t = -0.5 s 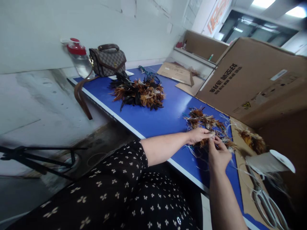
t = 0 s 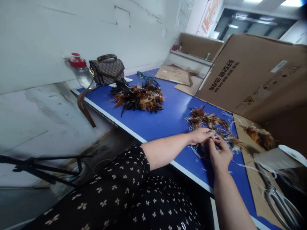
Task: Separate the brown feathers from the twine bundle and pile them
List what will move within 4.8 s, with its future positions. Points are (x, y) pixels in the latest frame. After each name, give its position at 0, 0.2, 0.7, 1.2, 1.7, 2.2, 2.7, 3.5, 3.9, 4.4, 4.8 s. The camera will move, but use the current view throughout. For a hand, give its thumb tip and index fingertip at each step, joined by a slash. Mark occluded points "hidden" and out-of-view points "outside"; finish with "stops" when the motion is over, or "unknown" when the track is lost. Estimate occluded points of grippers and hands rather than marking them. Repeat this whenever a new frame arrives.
brown feather bundle tied with white twine: (207, 141) (208, 140) (207, 139) (207, 134) (207, 143) (209, 147) (208, 147) (215, 147) (211, 147) (214, 146) (212, 144)
left hand: (219, 133)/(214, 137) (218, 130)/(212, 136) (217, 133)/(211, 137) (212, 127)/(210, 132) (213, 137)/(206, 139) (214, 143)/(208, 145) (212, 143)/(206, 145) (220, 144)/(217, 148) (213, 142)/(209, 144) (218, 142)/(216, 145) (221, 142)/(216, 142)
right hand: (210, 140)/(211, 140) (216, 141)/(218, 139) (216, 139)/(214, 142) (214, 138)/(214, 141) (213, 138)/(214, 139) (216, 138)/(214, 141) (214, 138)/(213, 141) (219, 141)/(217, 142) (213, 145)/(214, 147) (219, 143)/(216, 147) (217, 142)/(214, 142)

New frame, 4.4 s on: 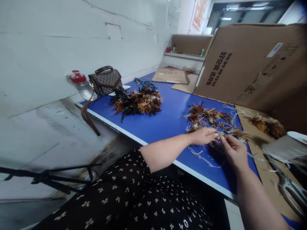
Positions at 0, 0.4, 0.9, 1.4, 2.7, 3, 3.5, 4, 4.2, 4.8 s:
brown feather bundle tied with white twine: (216, 141) (213, 139) (213, 138) (210, 135) (210, 135) (210, 137) (215, 145) (211, 143) (216, 144) (215, 146)
left hand: (220, 136)/(217, 139) (221, 135)/(216, 136) (220, 132)/(213, 136) (217, 128)/(213, 133) (216, 131)/(214, 133) (213, 132)/(210, 136) (214, 142)/(213, 145) (208, 140)/(209, 142) (215, 140)/(213, 145) (215, 142)/(213, 146)
right hand: (220, 137)/(218, 142) (218, 136)/(216, 137) (216, 136)/(214, 139) (212, 136)/(210, 139) (212, 137)/(211, 134) (213, 137)/(212, 135) (220, 136)/(219, 140) (214, 138)/(214, 141) (218, 136)/(217, 141) (217, 138)/(218, 142)

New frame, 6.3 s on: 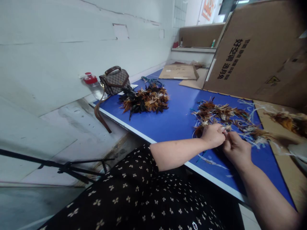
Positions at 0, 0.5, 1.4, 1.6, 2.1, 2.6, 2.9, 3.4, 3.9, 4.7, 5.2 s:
brown feather bundle tied with white twine: (224, 134) (229, 146) (225, 135) (224, 134) (233, 144) (224, 135) (223, 137) (225, 140) (224, 142) (228, 148) (230, 149)
left hand: (223, 130)/(224, 134) (228, 142)/(228, 146) (226, 127)/(226, 133) (222, 131)/(224, 133) (235, 141)/(232, 144) (223, 132)/(224, 135) (220, 134)/(222, 137) (230, 132)/(225, 137) (229, 135)/(232, 135) (230, 140)/(236, 144) (235, 139)/(235, 143)
right hand: (223, 136)/(226, 143) (234, 135)/(235, 142) (226, 138)/(224, 139) (224, 139)/(225, 141) (235, 138)/(233, 140) (223, 139)/(222, 139) (224, 137)/(225, 140) (231, 135)/(231, 132) (230, 136)/(229, 137) (233, 133)/(234, 140) (232, 134)/(232, 140)

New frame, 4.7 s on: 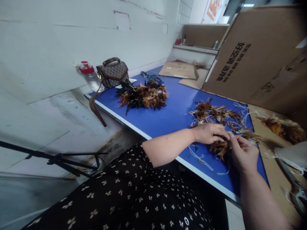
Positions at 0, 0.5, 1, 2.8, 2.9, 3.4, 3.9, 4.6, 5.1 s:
left hand: (223, 140)/(229, 144) (228, 140)/(227, 143) (219, 135)/(231, 140) (229, 138)/(229, 137) (229, 137)/(229, 137) (231, 131)/(225, 131) (230, 138)/(225, 135) (227, 151)/(225, 149) (233, 135)/(224, 133)

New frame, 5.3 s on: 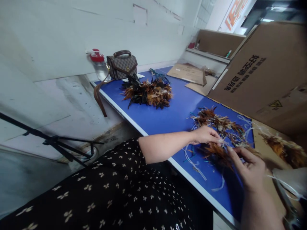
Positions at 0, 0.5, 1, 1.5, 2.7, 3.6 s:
brown feather bundle tied with white twine: (217, 151) (213, 153) (210, 152) (210, 151) (217, 148) (211, 151)
left hand: (228, 145)/(221, 143) (226, 148)/(219, 144) (225, 148)/(218, 142) (221, 149)/(218, 144) (215, 138)/(214, 138) (217, 144)/(216, 144)
right hand: (228, 149)/(230, 154) (223, 146)/(222, 143) (222, 148)/(221, 147) (221, 146)/(221, 144) (226, 144)/(226, 144) (216, 147)/(220, 151)

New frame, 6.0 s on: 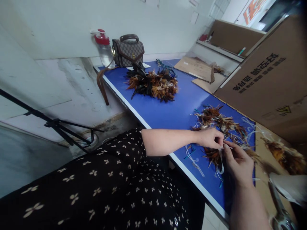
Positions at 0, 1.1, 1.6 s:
left hand: (219, 149)/(219, 148) (225, 142)/(223, 147) (219, 144)/(219, 148)
right hand: (224, 146)/(223, 143) (224, 147)/(225, 146) (229, 146)/(229, 146)

